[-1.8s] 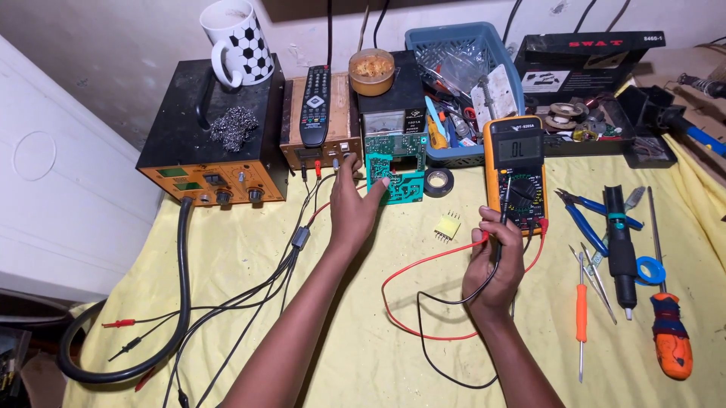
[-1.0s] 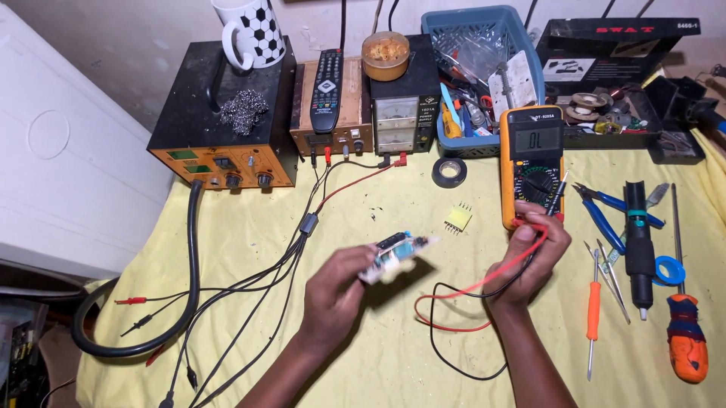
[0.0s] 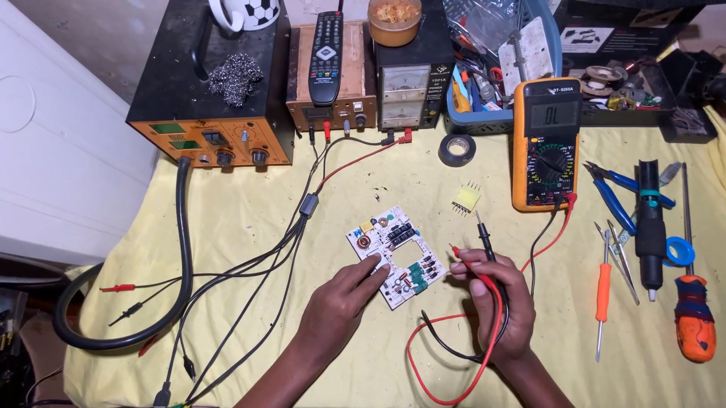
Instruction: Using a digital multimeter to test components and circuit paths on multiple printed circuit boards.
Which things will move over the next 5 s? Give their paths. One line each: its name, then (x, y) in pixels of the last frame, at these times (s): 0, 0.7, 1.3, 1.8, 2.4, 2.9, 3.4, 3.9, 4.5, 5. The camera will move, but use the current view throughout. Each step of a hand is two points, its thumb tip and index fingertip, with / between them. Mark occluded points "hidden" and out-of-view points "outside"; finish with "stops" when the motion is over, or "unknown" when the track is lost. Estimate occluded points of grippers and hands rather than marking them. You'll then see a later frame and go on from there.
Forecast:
red multimeter probe: (471, 266) (470, 254) (480, 252) (501, 247) (473, 262) (412, 258) (353, 233) (357, 231) stops
black multimeter probe: (487, 244) (489, 231) (500, 229) (533, 229) (506, 238) (432, 237) (448, 225) (425, 234) stops
left hand: (363, 285)/(385, 267) (415, 319)/(407, 273) (432, 290)/(409, 265) (341, 243)/(374, 240) (378, 271)/(370, 240) (399, 271)/(391, 233) (372, 234)/(372, 216) (372, 229)/(379, 219) (376, 229)/(383, 219) (369, 228)/(378, 218)
right hand: (480, 283)/(473, 269) (481, 266)/(473, 253) (493, 261)/(484, 249) (524, 264)/(516, 250) (496, 275)/(487, 261) (426, 272)/(419, 257) (454, 235)/(441, 211) (434, 240)/(423, 225) stops

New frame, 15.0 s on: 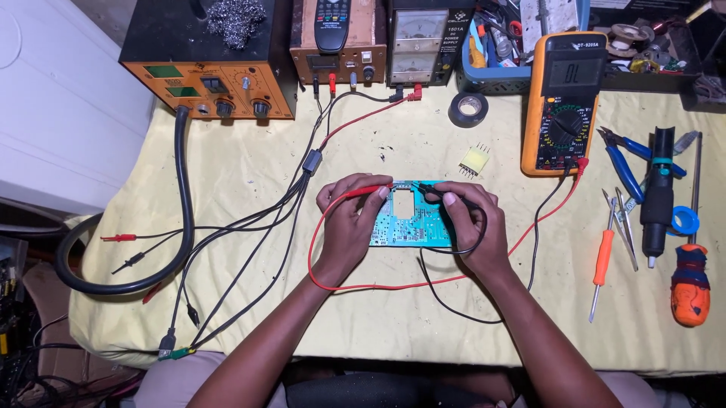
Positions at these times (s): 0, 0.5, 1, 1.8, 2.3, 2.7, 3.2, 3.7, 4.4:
red multimeter probe: (364, 190) (379, 204) (381, 203) (381, 202) (381, 203) (382, 203) (381, 203) (373, 200) (374, 199)
black multimeter probe: (439, 194) (442, 217) (440, 217) (440, 217) (440, 217) (441, 216) (440, 217) (440, 217) (432, 218)
left hand: (383, 188)/(390, 181) (398, 207)/(405, 211) (397, 207)/(404, 212) (397, 207)/(404, 213) (397, 207)/(404, 212) (398, 206)/(404, 210) (398, 206)/(405, 210) (391, 202)/(398, 209) (391, 200)/(398, 206)
right hand: (450, 194)/(434, 189) (454, 209)/(439, 215) (451, 209)/(436, 218) (451, 209)/(435, 219) (451, 209)/(435, 217) (450, 209)/(435, 218) (450, 209)/(435, 218) (449, 208)/(435, 217) (440, 209)/(428, 218)

